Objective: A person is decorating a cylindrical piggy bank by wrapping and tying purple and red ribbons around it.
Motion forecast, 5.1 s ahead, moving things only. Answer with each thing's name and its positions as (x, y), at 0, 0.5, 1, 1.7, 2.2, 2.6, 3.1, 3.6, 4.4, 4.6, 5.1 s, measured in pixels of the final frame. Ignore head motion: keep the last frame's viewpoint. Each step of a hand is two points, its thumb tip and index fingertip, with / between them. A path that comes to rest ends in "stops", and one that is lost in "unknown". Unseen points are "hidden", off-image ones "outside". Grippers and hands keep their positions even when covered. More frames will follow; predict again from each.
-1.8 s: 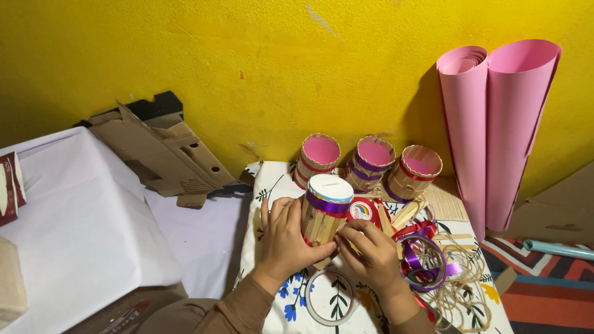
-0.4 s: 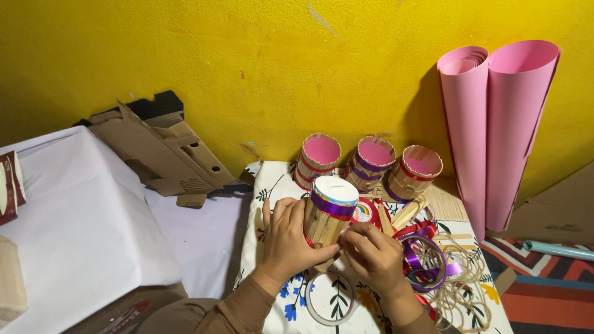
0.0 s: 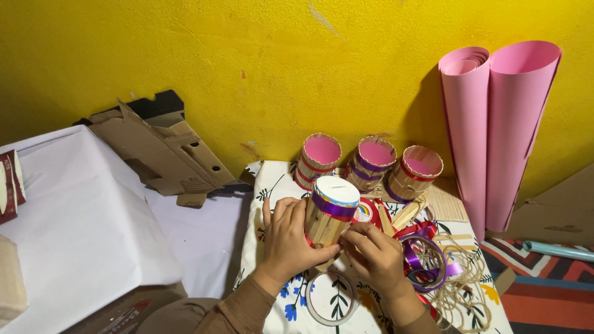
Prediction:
wooden-stick piggy bank with white slotted lid: (329, 213) (330, 214) (330, 215) (330, 212) (335, 212) (337, 212) (334, 212) (320, 207) (322, 208) (320, 207) (316, 214)
left hand: (340, 246)/(309, 208) (340, 246)/(310, 205) (337, 248)/(311, 207) (340, 241)/(306, 201) (344, 237)/(309, 194) (344, 237)/(311, 196) (344, 243)/(308, 199) (328, 234)/(302, 202) (327, 237)/(303, 195) (322, 237)/(300, 193) (322, 243)/(296, 196)
right hand: (344, 239)/(346, 234) (344, 240)/(346, 235) (340, 244)/(344, 236) (345, 239)/(344, 235) (348, 235)/(345, 235) (349, 236)/(346, 237) (351, 238)/(348, 241) (379, 238)/(377, 246) (456, 252)/(457, 259) (468, 264)/(467, 262) (447, 326)/(441, 319)

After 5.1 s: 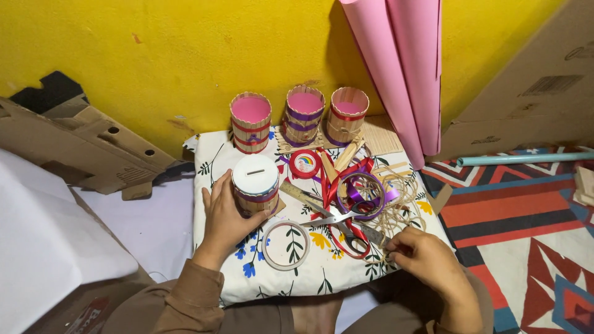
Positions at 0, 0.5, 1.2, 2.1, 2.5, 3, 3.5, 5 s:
black-handled scissors: (337, 219) (337, 219) (337, 219) (337, 219) (337, 219) (337, 219) (341, 208) (334, 216)
length of jute twine: (388, 239) (382, 233) (421, 194) (377, 215) (327, 197) (333, 194) (338, 201) (345, 198)
left hand: (270, 213)/(235, 172) (265, 218)/(231, 175) (295, 260)/(286, 249) (360, 223)/(362, 221) (326, 199)/(327, 195) (323, 197)/(325, 190) (323, 208)/(336, 200) (329, 208)/(346, 190)
right hand: (395, 257)/(389, 252) (385, 238)/(389, 242) (422, 198)/(422, 196) (387, 221)/(390, 229) (325, 210)/(332, 209) (362, 215)/(354, 212) (342, 230)/(342, 200) (353, 217)/(347, 194)

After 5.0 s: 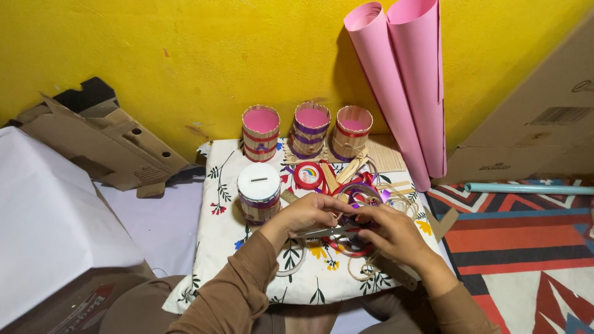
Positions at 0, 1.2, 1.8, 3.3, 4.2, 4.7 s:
wooden-stick piggy bank with white slotted lid: (259, 193) (259, 193) (259, 193) (259, 193) (259, 193) (276, 191)
black-handled scissors: (340, 231) (390, 230) (374, 239) (371, 237) (362, 199) (336, 230)
length of jute twine: (351, 215) (345, 214) (337, 227) (337, 235) (290, 230) (260, 222)
left hand: (336, 225)/(354, 209) (339, 216)/(346, 203) (339, 230)/(350, 207) (342, 234)/(355, 212) (301, 240)/(295, 231) (263, 227)/(262, 204)
right hand: (359, 235)/(354, 212) (393, 250)/(385, 226) (383, 257)/(375, 247) (379, 257)/(370, 242) (375, 221)/(374, 200) (276, 212)/(291, 149)

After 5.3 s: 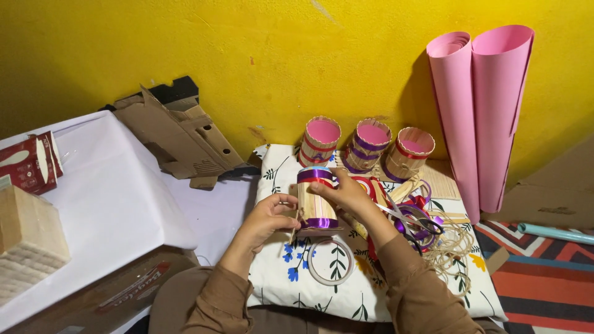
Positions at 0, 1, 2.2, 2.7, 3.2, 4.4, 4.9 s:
wooden-stick piggy bank with white slotted lid: (316, 200) (317, 216) stops
length of jute twine: (296, 223) (307, 223) (318, 193) (320, 195) (315, 196) (321, 199) (320, 199)
left hand: (299, 225)/(298, 202) (313, 225)/(297, 204) (320, 197)/(320, 180) (319, 199)/(317, 189) (315, 196)/(312, 190) (319, 206)/(307, 188) (319, 206)/(310, 188)
right hand: (312, 184)/(330, 170) (316, 213)/(304, 198) (319, 197)/(317, 192) (319, 199)/(321, 194) (324, 204)/(317, 199) (322, 203)/(323, 192) (319, 203)/(319, 195)

